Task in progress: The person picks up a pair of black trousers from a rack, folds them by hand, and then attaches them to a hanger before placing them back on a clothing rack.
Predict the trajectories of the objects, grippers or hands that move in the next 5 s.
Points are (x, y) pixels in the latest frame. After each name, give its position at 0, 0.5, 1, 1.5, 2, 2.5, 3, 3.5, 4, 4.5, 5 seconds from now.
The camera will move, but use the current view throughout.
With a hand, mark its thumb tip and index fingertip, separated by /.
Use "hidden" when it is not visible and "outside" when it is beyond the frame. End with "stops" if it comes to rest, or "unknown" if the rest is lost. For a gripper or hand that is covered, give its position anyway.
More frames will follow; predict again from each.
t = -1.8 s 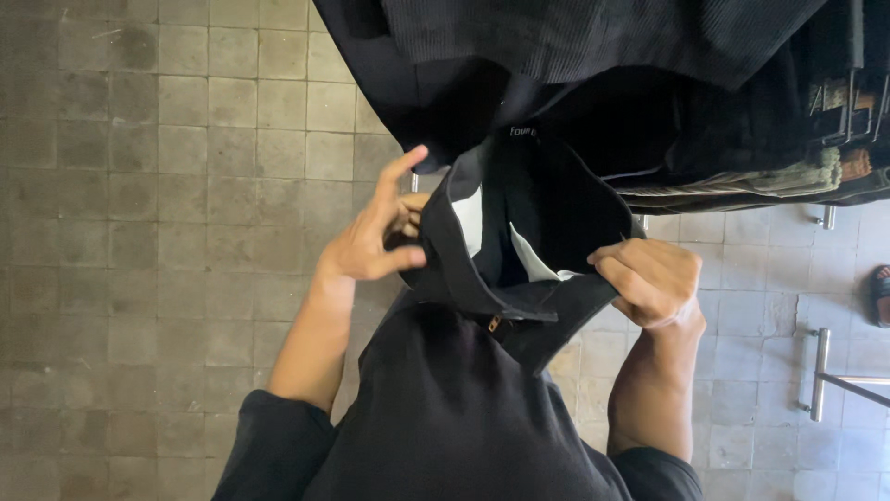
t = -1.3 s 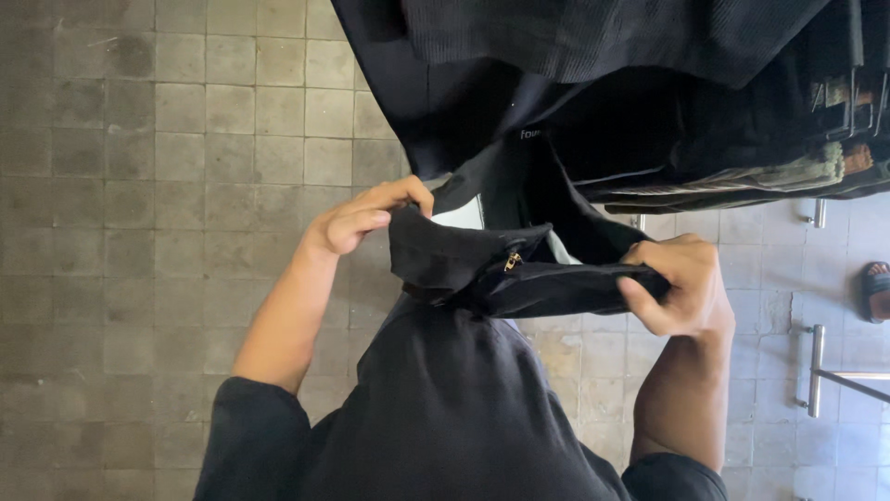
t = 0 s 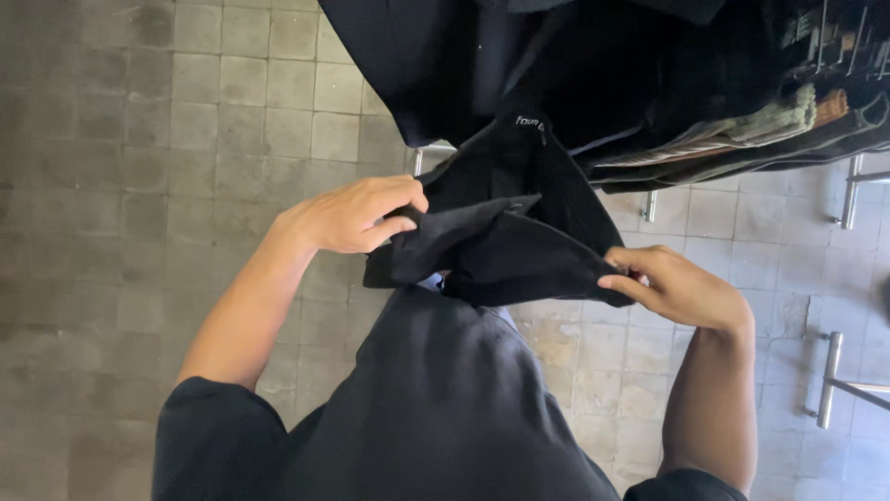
black trousers: (501, 230) (501, 232) (480, 230) (473, 249) (474, 225) (450, 229) (498, 245) (450, 246) (455, 248) (441, 255) (484, 252)
left hand: (410, 222)/(417, 216) (482, 267)/(490, 271) (474, 259)/(470, 251) (463, 252)/(456, 237) (444, 207)/(450, 202) (345, 179)/(361, 160) (391, 206)/(405, 179) (410, 214)/(406, 196) (430, 232)/(426, 217) (415, 231)/(420, 208) (445, 218)/(449, 191)
right hand: (601, 283)/(630, 289) (529, 283)/(519, 279) (484, 270)/(483, 271) (462, 244)/(464, 240) (481, 239)/(489, 231) (541, 285)/(547, 280) (537, 303)/(582, 242) (483, 245)/(487, 217) (449, 278)/(493, 190) (476, 252)/(483, 236) (506, 252)/(517, 238)

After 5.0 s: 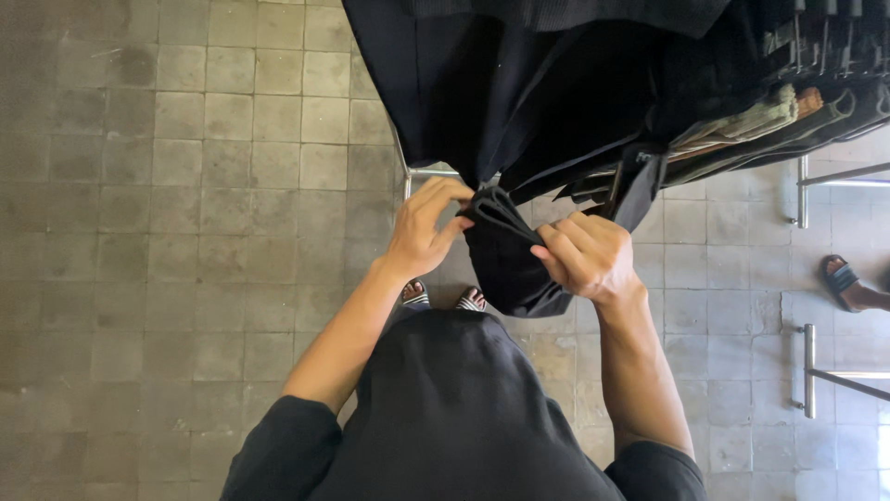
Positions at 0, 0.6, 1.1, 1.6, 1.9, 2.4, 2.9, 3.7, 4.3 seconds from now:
black trousers: (515, 250) (502, 271) (486, 264) (474, 267) (501, 281) (593, 317) (659, 360) (716, 311) (794, 292)
left hand: (478, 220)/(476, 196) (502, 253)/(478, 261) (468, 241)/(471, 240) (456, 216)/(457, 237) (482, 227)/(489, 234) (591, 259)/(601, 262) (675, 297)/(676, 297) (724, 267)/(723, 276) (801, 232)/(801, 242)
right hand: (539, 247)/(543, 236) (541, 254)/(540, 256) (515, 250)/(553, 251) (517, 276)/(548, 258) (556, 275)/(566, 286) (636, 346)/(666, 324) (723, 370)/(715, 385) (768, 322)/(778, 331) (824, 303)/(851, 299)

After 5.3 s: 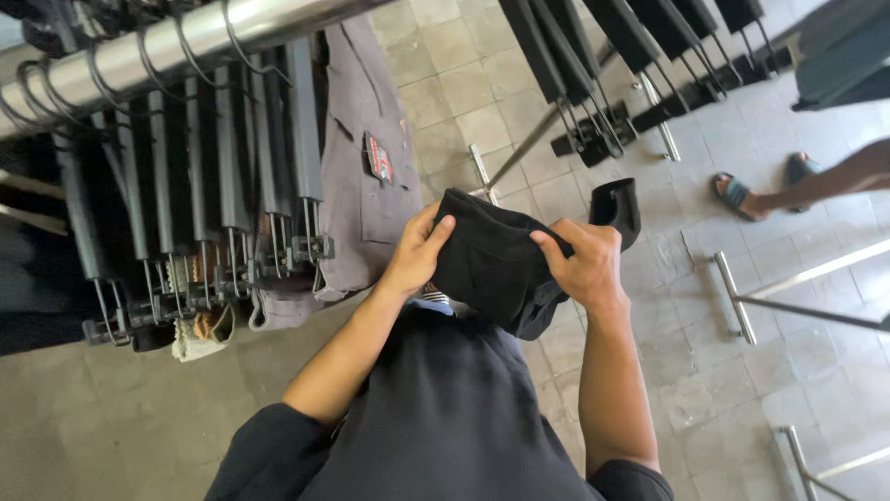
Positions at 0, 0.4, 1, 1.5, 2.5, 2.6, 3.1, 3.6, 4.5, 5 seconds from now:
black trousers: (498, 260) (498, 231) (492, 189) (490, 177) (485, 188) (487, 201) (454, 277) (422, 359) (444, 353) (457, 351)
black clip hanger: (531, 49) (531, 49) (531, 49) outside (484, 50) (473, 68) (509, 219) (486, 281) (464, 343) (489, 308)
left hand: (453, 212)/(468, 204) (445, 178)/(463, 168) (437, 157)/(445, 141) (446, 128)/(442, 122) (433, 133)/(438, 130) (431, 156)/(440, 149) (393, 259)/(400, 254) (340, 373)/(374, 319) (465, 353)/(436, 338) (444, 363)/(446, 349)
right hand: (535, 231)/(554, 247) (538, 215)/(555, 217) (528, 101)/(544, 64) (508, 86)/(545, 32) (541, 99)/(553, 92) (546, 121)/(561, 117) (583, 224)/(588, 215) (531, 269)/(528, 260) (447, 359)/(430, 339) (478, 326)/(472, 305)

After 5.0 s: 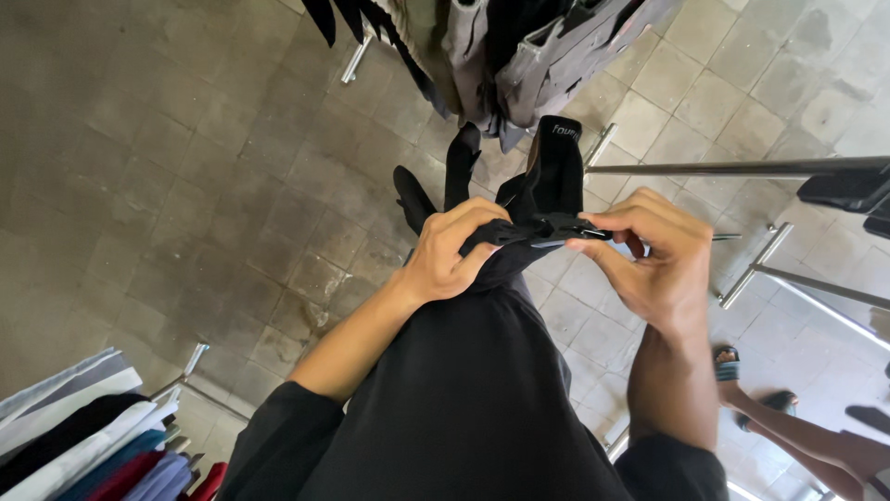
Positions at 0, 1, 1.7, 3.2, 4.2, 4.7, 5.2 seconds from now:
black trousers: (521, 239) (499, 234) (501, 241) (527, 227) (561, 231) (548, 255) (537, 228)
black clip hanger: (605, 234) (567, 217) (610, 243) (533, 173) (456, 205) (443, 210) (437, 214)
left hand: (503, 236)/(512, 230) (518, 253)/(491, 209) (506, 235)/(499, 221) (394, 157)/(402, 155) (560, 245)/(564, 192) (555, 242)/(559, 201) (539, 230)/(543, 194)
right hand: (565, 239)/(584, 219) (524, 234)/(527, 201) (497, 262)/(526, 176) (707, 234)/(684, 243) (558, 236)/(589, 227) (556, 239)/(580, 228) (567, 230)/(575, 221)

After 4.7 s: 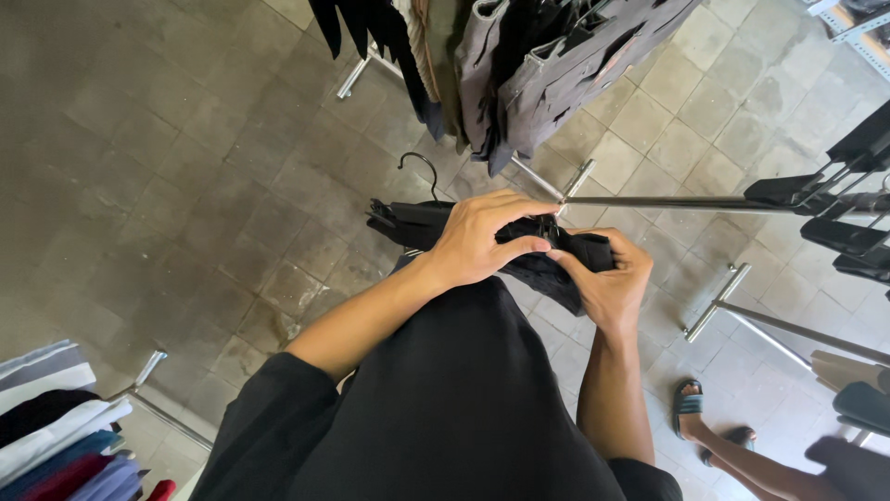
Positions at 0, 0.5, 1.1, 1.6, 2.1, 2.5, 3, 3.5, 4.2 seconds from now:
black trousers: (542, 262) (531, 236) (536, 239) (541, 243) (528, 229) (533, 253) (524, 277) (584, 279) (623, 152)
black clip hanger: (448, 212) (438, 214) (438, 214) (444, 213) (497, 194) (520, 234) (556, 286) (602, 274) (704, 133)
left hand: (552, 247)/(557, 210) (538, 235)/(543, 202) (540, 233)/(540, 208) (551, 252)/(552, 219) (416, 201)/(365, 186) (411, 207)/(412, 176) (496, 211)/(484, 190) (575, 204)/(553, 142) (475, 223)/(466, 220)
right hand: (550, 249)/(572, 240) (560, 241)/(569, 232) (564, 245)/(576, 242) (568, 248)/(578, 245) (633, 255)/(650, 263) (683, 337)/(713, 293) (598, 368)/(616, 344) (655, 337)/(658, 338) (699, 178)/(707, 213)

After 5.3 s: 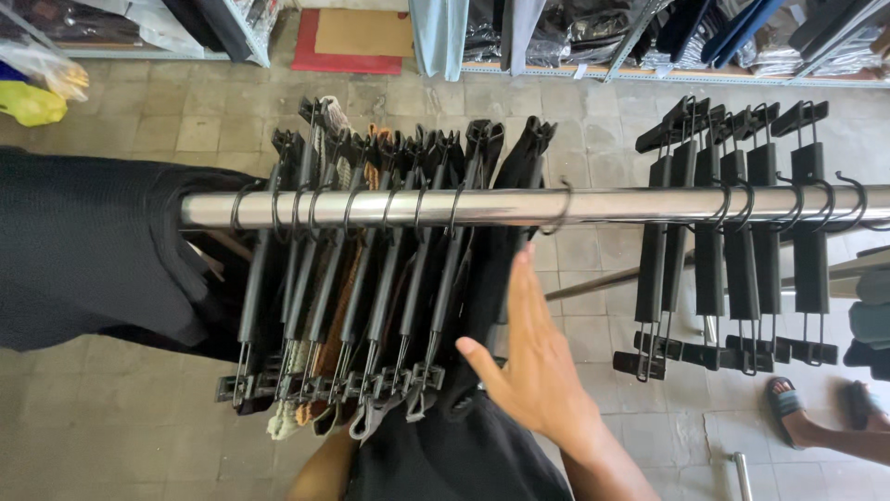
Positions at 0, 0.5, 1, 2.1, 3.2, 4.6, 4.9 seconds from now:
black trousers: (494, 264) (481, 251) (483, 273) (483, 273) hidden hidden hidden
left hand: (415, 399)/(411, 384) (411, 384)/(407, 382) (411, 388)/(413, 401) (394, 465)/(400, 469) outside (213, 436)/(215, 444) (210, 432)/(211, 441)
right hand: (465, 339)/(522, 257) (422, 353)/(445, 276) (466, 398)/(479, 295) (471, 378)/(475, 376) (351, 423)/(351, 428) (313, 410)/(316, 409) (317, 424)/(319, 422)

